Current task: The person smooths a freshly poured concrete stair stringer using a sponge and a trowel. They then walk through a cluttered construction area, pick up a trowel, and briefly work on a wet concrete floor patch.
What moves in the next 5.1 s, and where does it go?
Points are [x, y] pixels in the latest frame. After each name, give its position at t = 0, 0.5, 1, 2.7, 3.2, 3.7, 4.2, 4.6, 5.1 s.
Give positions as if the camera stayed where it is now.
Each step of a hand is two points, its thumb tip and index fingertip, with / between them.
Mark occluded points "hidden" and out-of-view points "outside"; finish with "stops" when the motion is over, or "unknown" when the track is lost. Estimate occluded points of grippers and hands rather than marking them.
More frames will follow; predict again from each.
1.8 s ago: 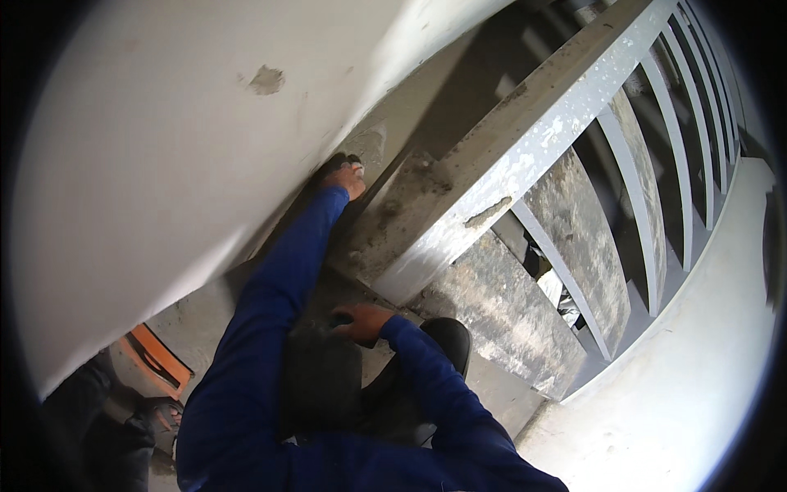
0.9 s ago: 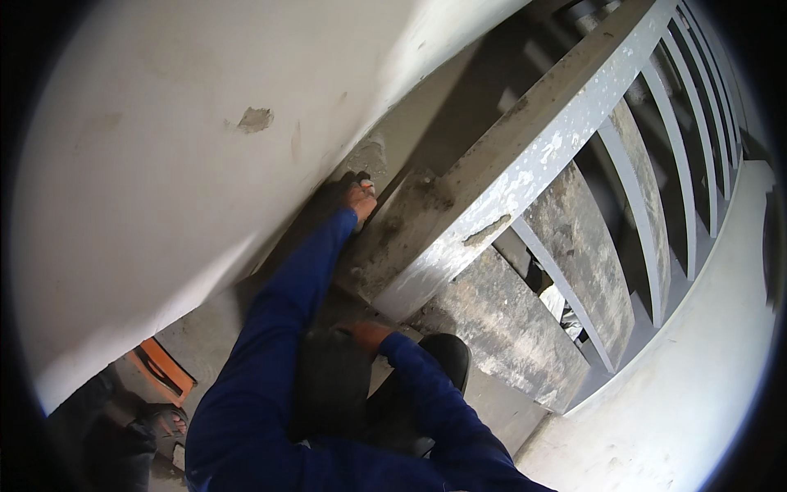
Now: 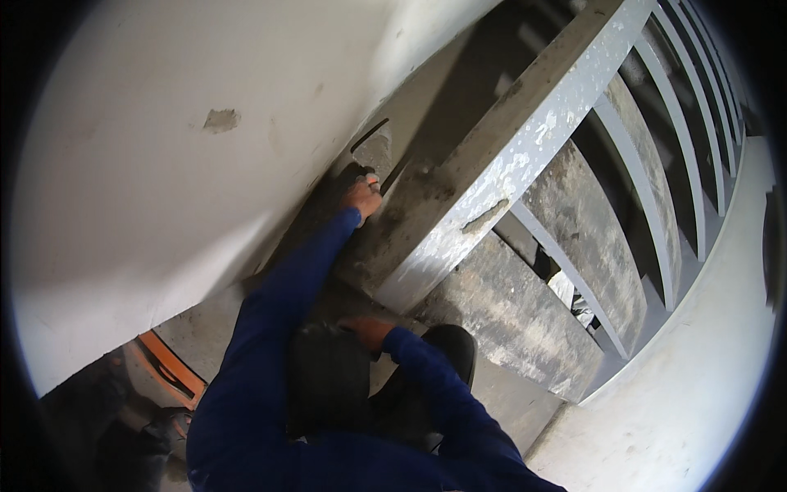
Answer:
metal trowel with wooden handle: [371, 162] [349, 184] [302, 260] [345, 196] [343, 195] [347, 193] [349, 183] [355, 182] [364, 182]
blue-green sponge: [347, 328] [345, 329] [362, 337] [367, 344] stops
left hand: [378, 189]/[366, 185] [354, 209]/[343, 207] [305, 287]/[296, 283] [342, 220]/[334, 216] [344, 218]/[333, 215] [345, 216]/[334, 216] [344, 206]/[333, 204] [348, 210]/[337, 204] [355, 206]/[346, 200]

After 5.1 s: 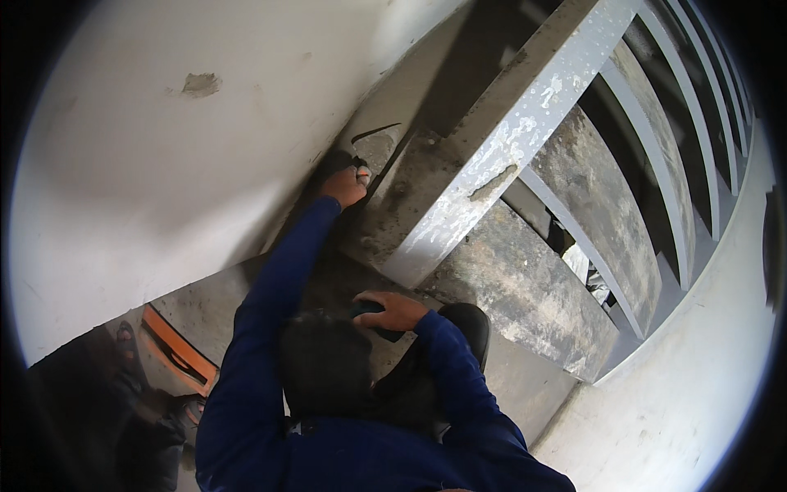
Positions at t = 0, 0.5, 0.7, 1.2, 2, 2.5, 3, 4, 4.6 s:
metal trowel with wooden handle: [369, 156] [333, 195] [350, 188] [309, 234] [301, 241] [294, 264] [292, 274] [298, 260] [360, 177]
left hand: [361, 181]/[352, 176] [335, 218]/[326, 216] [341, 216]/[330, 210] [307, 259]/[297, 252] [303, 269]/[295, 263] [297, 294]/[292, 288] [299, 303]/[291, 298] [311, 299]/[301, 292] [353, 194]/[345, 183]
right hand: [358, 322]/[358, 300] [358, 324]/[358, 302] [358, 326]/[359, 304] [361, 322]/[362, 303] [361, 321]/[365, 302] [354, 328]/[356, 307] [356, 324]/[359, 303] [358, 328]/[360, 310] [352, 334]/[351, 315]

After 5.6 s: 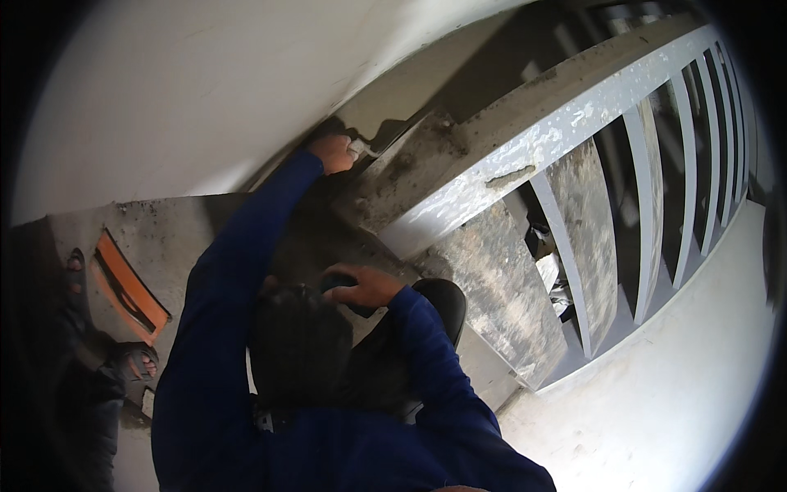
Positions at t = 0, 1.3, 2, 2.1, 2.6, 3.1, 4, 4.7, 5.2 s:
metal trowel with wooden handle: [368, 151] [325, 190] [295, 217] [287, 226] [311, 197] [366, 157] [382, 141] [287, 227] [281, 226]
blue-green sponge: [346, 292] [349, 290] [349, 290] [350, 289] [350, 286] [354, 289] [352, 288] [368, 294] [428, 302]
left hand: [354, 155]/[343, 151] [312, 198]/[304, 191] [283, 230]/[276, 220] [279, 234]/[272, 223] [297, 208]/[291, 199] [349, 162]/[343, 155] [366, 147]/[357, 140] [274, 247]/[270, 232] [272, 267]/[265, 247]
right hand: [330, 296]/[327, 277] [329, 295]/[330, 272] [331, 293]/[332, 274] [330, 292]/[331, 273] [331, 290]/[333, 270] [341, 293]/[338, 274] [337, 293]/[332, 275] [347, 292]/[345, 276] [450, 292]/[422, 266]

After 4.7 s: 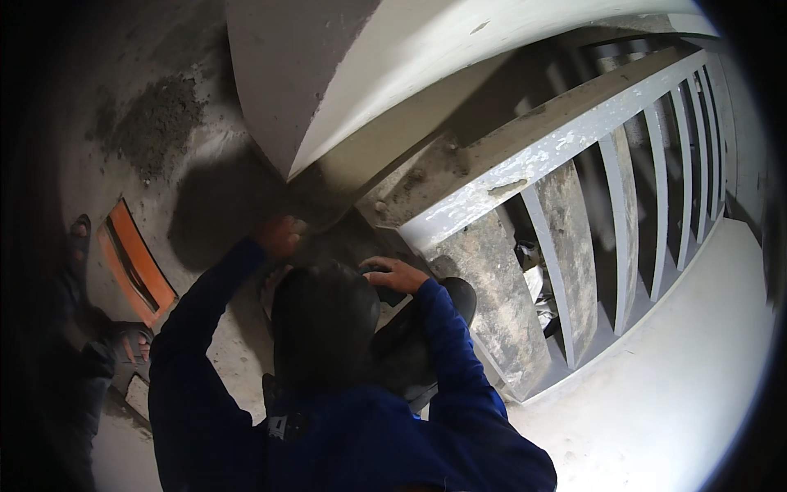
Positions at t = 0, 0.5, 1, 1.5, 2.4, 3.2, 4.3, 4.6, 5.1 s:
metal trowel with wooden handle: [310, 221] [307, 218] [338, 180] [281, 244] [232, 287] [128, 225] [93, 398] hidden [60, 396]
blue-green sponge: [384, 283] [442, 283] [452, 279] [362, 272] [352, 254] [296, 239] [468, 415] [500, 445] [489, 458]
orange plastering float: [135, 264] [135, 264] [135, 264] [135, 264] [135, 264] [132, 266] [131, 486] hidden hidden
left hand: [296, 238]/[293, 225] [296, 254]/[288, 236] [332, 208]/[320, 194] [284, 270]/[271, 257] [246, 301]/[232, 287] [134, 267]/[132, 263] [116, 470]/[108, 452] unknown
right hand: [367, 278]/[362, 267] [463, 271]/[436, 255] [482, 270]/[449, 253] [355, 263]/[350, 247] [343, 248]/[340, 226] [302, 252]/[297, 218] [464, 405]/[468, 394] [494, 439]/[498, 424] [483, 469]/[486, 423]

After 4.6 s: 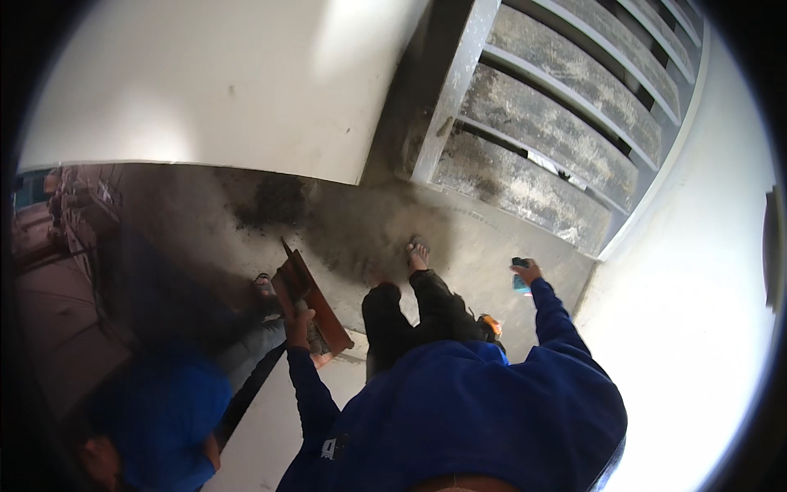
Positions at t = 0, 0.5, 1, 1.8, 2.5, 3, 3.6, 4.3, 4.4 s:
metal trowel with wooden handle: [296, 278] [299, 274] [262, 255] [175, 280] [168, 272] [174, 283] [160, 288] [147, 263] [145, 264]
blue-green sponge: [521, 276] [462, 262] [451, 281] [385, 235] [194, 158] [133, 135] [120, 148] [109, 160] [108, 158]
orange plastering float: [310, 309] [301, 305] [265, 285] [186, 304] [174, 296] [183, 297] [161, 283] [140, 266] [138, 269]
left hand: [312, 314]/[301, 301] [307, 307]/[302, 297] [270, 279]/[267, 269] [184, 295]/[190, 295] [174, 280]/[178, 283] [175, 284]/[182, 288] [161, 283]/[166, 284] [144, 270]/[151, 275] [142, 270]/[149, 275]
right hand: [508, 268]/[519, 261] [446, 261]/[461, 246] [432, 278]/[450, 264] [369, 243]/[383, 233] [210, 197]/[218, 188] [129, 148]/[134, 136] [111, 186]/[116, 185] [107, 169]/[112, 164] [107, 167]/[112, 162]

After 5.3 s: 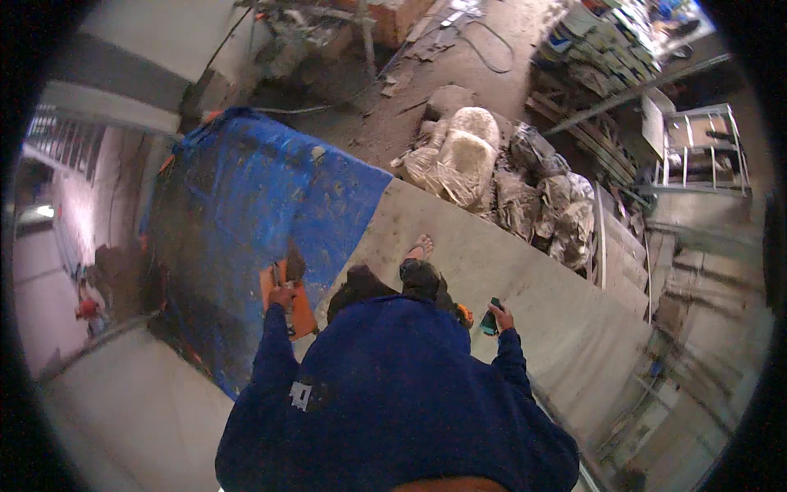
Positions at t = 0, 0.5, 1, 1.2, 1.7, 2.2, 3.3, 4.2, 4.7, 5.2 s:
metal trowel with wooden handle: [293, 269] [315, 294] [303, 264] [291, 248] [300, 194] [348, 167] [421, 93] [418, 47] [437, 24] outside
blue-green sponge: [492, 317] [527, 249] [505, 230] [502, 241] [496, 296] [541, 265] [551, 169] [533, 101] [529, 69] [540, 24]
orange plastering float: [287, 300] [320, 328] [306, 293] [289, 279] [285, 220] [333, 191] [414, 105] [417, 55] [434, 29] outside
left hand: [298, 290]/[286, 286] [329, 312]/[314, 308] [314, 284]/[305, 282] [297, 264]/[288, 258] [294, 214]/[286, 216] [349, 180]/[343, 179] [420, 103]/[413, 105] [423, 54]/[419, 55] [439, 26]/[433, 28] [463, 1]/[458, 3]
right hand: [491, 304]/[494, 302] [519, 234]/[523, 229] [496, 217]/[500, 212] [490, 229]/[505, 229] [492, 278]/[500, 286] [541, 250]/[543, 255] [550, 155]/[552, 167] [532, 92]/[535, 101] [526, 62]/[529, 70] [538, 19]/[541, 26]

